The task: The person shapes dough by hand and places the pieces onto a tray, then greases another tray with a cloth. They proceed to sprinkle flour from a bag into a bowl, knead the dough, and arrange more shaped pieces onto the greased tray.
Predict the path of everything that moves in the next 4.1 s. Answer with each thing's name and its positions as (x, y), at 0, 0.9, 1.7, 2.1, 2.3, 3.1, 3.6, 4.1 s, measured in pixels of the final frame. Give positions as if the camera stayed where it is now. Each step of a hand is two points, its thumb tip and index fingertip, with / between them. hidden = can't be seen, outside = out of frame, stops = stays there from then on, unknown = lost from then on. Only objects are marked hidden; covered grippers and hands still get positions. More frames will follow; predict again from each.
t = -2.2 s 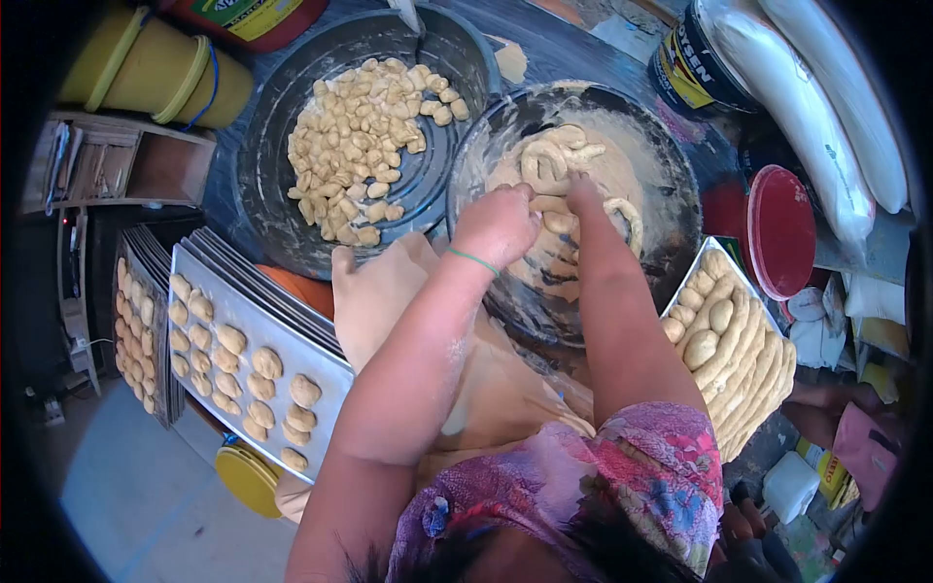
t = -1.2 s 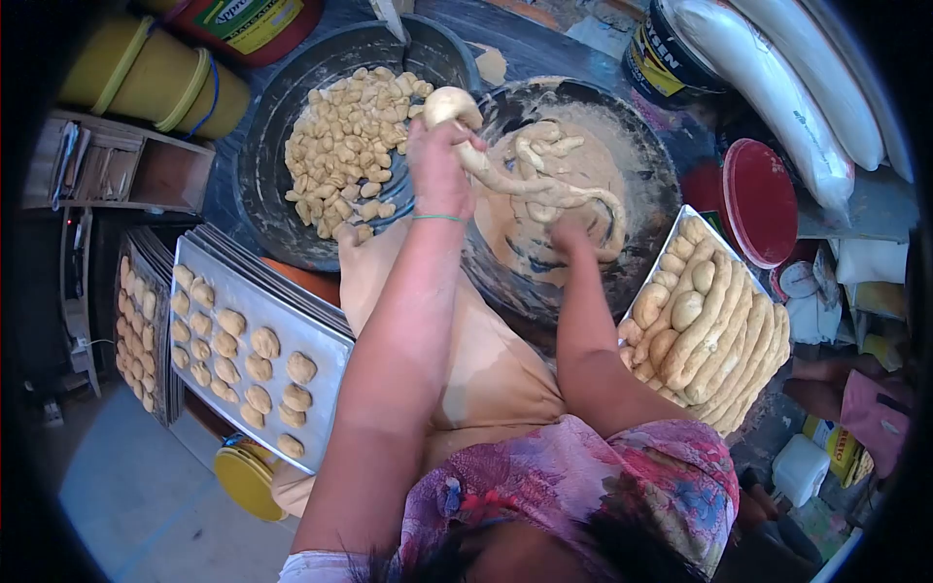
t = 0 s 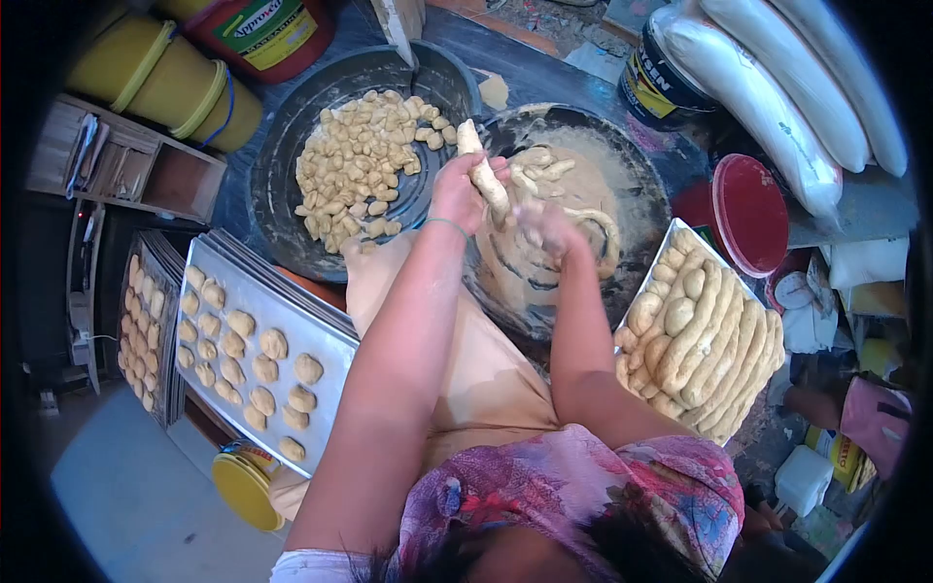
long dough rope: (488, 182) (468, 195) (579, 180) (530, 215) (481, 200) (522, 148) (492, 177) (490, 239)
left hand: (474, 151)/(487, 154) (404, 118)/(421, 129) (510, 157)/(511, 153) (534, 216)/(546, 190) (460, 173)/(486, 148) (483, 138)/(485, 129) (483, 152)/(484, 143) (504, 194)/(495, 170)
right hand: (512, 213)/(513, 211) (473, 259)/(481, 235) (581, 142)/(586, 166) (505, 204)/(508, 192) (500, 265)/(507, 249) (615, 93)/(610, 98) (559, 158)/(558, 133) (484, 257)/(497, 223)

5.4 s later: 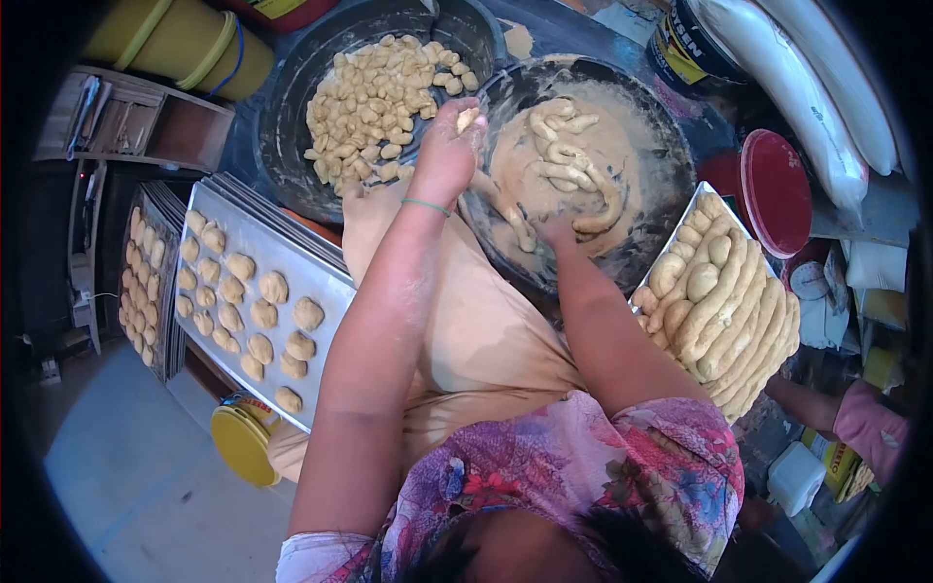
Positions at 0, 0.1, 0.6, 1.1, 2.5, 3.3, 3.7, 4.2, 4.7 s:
long dough rope: (497, 198) (496, 198) (491, 187) (469, 146) (733, 357) (747, 338) (734, 336) stops
left hand: (482, 121)/(477, 107) (484, 121)/(479, 107) (490, 121)/(486, 110) (449, 86)/(448, 64) (884, 362)/(892, 332) (723, 347)/(748, 299) (711, 342)/(733, 320) (550, 145)/(514, 111) (546, 113)/(526, 87)
right hand: (522, 233)/(535, 227) (518, 235)/(526, 225) (507, 243)/(508, 225) (475, 219)/(478, 191) (758, 407)/(770, 387) (798, 386)/(809, 358) (758, 388)/(768, 373) (586, 144)/(603, 107) (569, 193)/(583, 183)

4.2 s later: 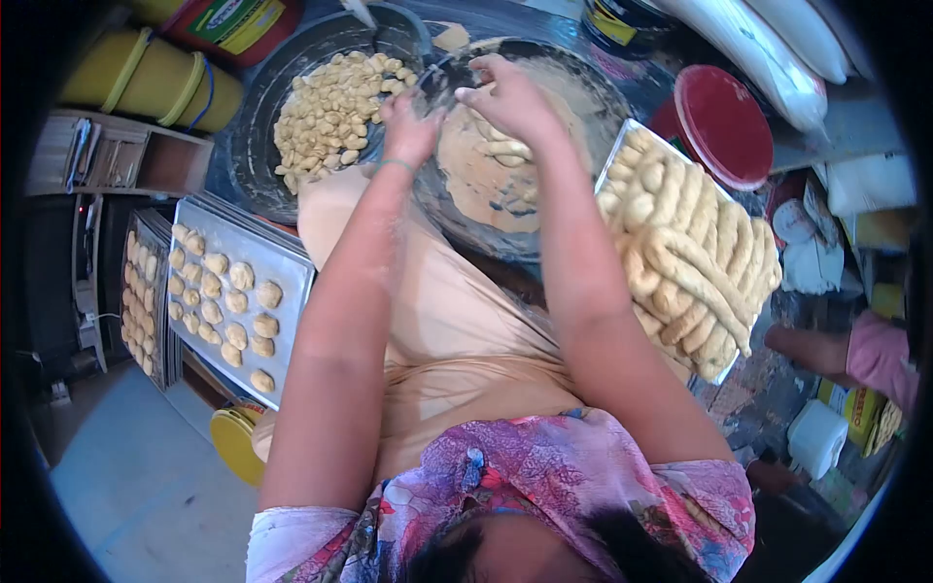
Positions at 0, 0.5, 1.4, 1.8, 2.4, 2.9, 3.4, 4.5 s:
short dough rope: hidden (441, 94) (428, 128) (452, 181) (456, 179) (456, 190) (457, 173) (720, 229)
left hand: (448, 110)/(416, 90) (437, 83)/(421, 67) (411, 82)/(397, 73) (428, 75)/(414, 66) (440, 82)/(430, 76) (441, 82)/(432, 77) (431, 106)/(423, 102) (683, 234)/(684, 205)
right hand: (462, 95)/(480, 63) (512, 165)/(526, 154) (462, 169)/(464, 176) (454, 191)/(462, 191) (472, 193)/(482, 187) (468, 207)/(476, 206) (481, 203)/(482, 190) (759, 266)/(772, 238)

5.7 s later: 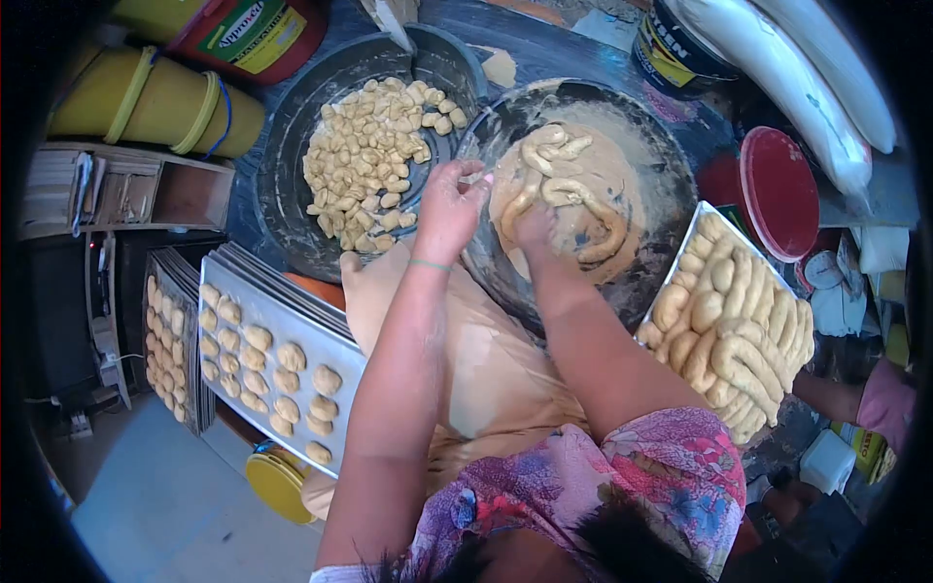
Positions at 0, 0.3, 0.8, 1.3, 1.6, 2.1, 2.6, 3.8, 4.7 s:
long dough rope: (604, 213) (598, 208) (584, 218) (511, 253) (536, 272) (559, 277) (658, 191) (482, 296) (751, 302)
left hand: (488, 182)/(477, 171) (501, 172)/(495, 163) (522, 181)/(515, 173) (517, 200)/(495, 178) (564, 283)/(558, 220) (562, 292)/(554, 231) (602, 318)/(594, 270) (133, 256)/(138, 120) (706, 204)/(731, 187)
right hand: (517, 214)/(542, 201) (551, 202)/(574, 186) (567, 226)/(575, 205) (511, 267)/(520, 256) (541, 250)/(530, 229) (557, 294)/(550, 254) (741, 181)/(707, 139) (602, 391)/(598, 369) (813, 363)/(817, 346)

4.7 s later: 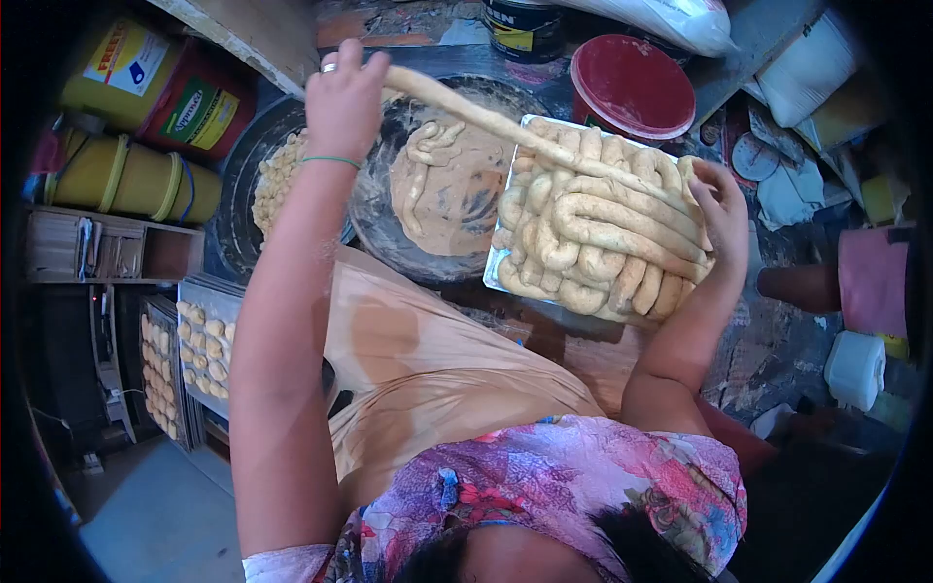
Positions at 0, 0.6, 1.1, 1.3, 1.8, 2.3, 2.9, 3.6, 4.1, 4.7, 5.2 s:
long dough rope: (525, 137) (601, 142) (625, 170) stops
long dough rope: (418, 157) (418, 157) (418, 157) (418, 157) (418, 157) (412, 157) (413, 155) (353, 102) (429, 189) (433, 179) (430, 200)
left hand: (372, 82)/(385, 63) (551, 174)/(544, 144) (560, 145)/(550, 132) (523, 167)/(516, 148) (308, 154)/(315, 158) (276, 137)/(283, 137) (289, 130)/(296, 127) (300, 136)/(300, 133) (296, 143)/(295, 141) (309, 134)/(311, 132) (324, 124)/(327, 121)
right hand: (693, 181)/(693, 166) (642, 79)/(627, 60) (725, 207)/(732, 198) (696, 198)/(704, 193) (399, 219)/(402, 181) (423, 171)/(431, 157) (418, 171)/(427, 164) (368, 82)/(362, 85) (423, 240)/(444, 232) (449, 143)/(453, 141) (411, 245)/(423, 229)

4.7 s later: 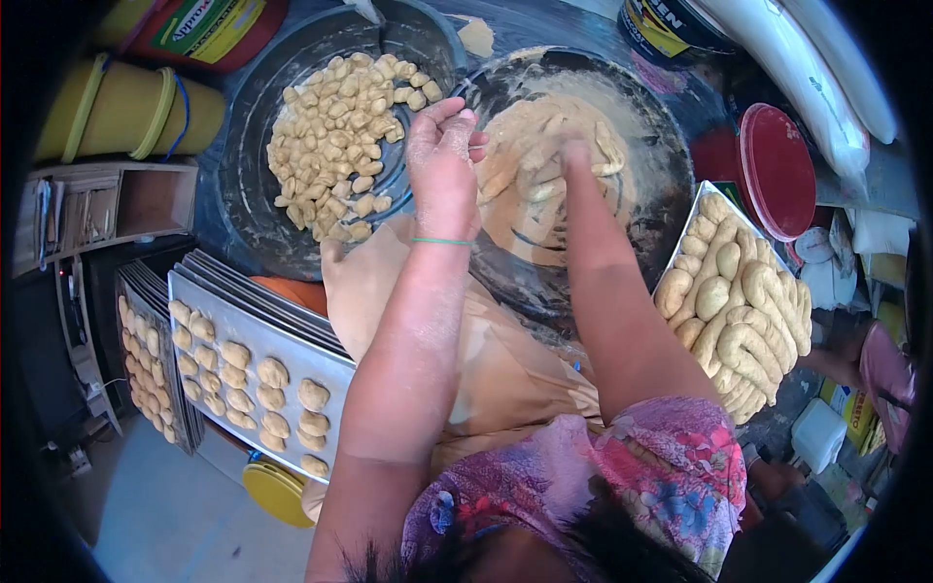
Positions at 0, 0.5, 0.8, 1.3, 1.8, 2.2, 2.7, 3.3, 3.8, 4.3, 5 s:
long dough rope: (536, 172) (537, 205) (530, 175) (545, 174) (526, 215) (519, 228) (515, 212) (518, 305) outside (748, 472) (813, 446)
left hand: (467, 114)/(459, 104) (498, 107)/(495, 97) (495, 111)/(492, 102) (479, 112)/(478, 103) (477, 118)/(477, 110) (491, 126)/(489, 121) (493, 134)/(490, 138) (277, 64)/(320, 149) unknown
right hand: (560, 131)/(561, 128) (495, 248)/(507, 226) (525, 175)/(522, 157) (544, 210)/(543, 208) (513, 251)/(525, 240) (535, 234)/(540, 233) (528, 189)/(512, 185) (485, 278)/(491, 237) (602, 310)/(603, 275) (849, 361)/(861, 354) (796, 433)/(806, 413)

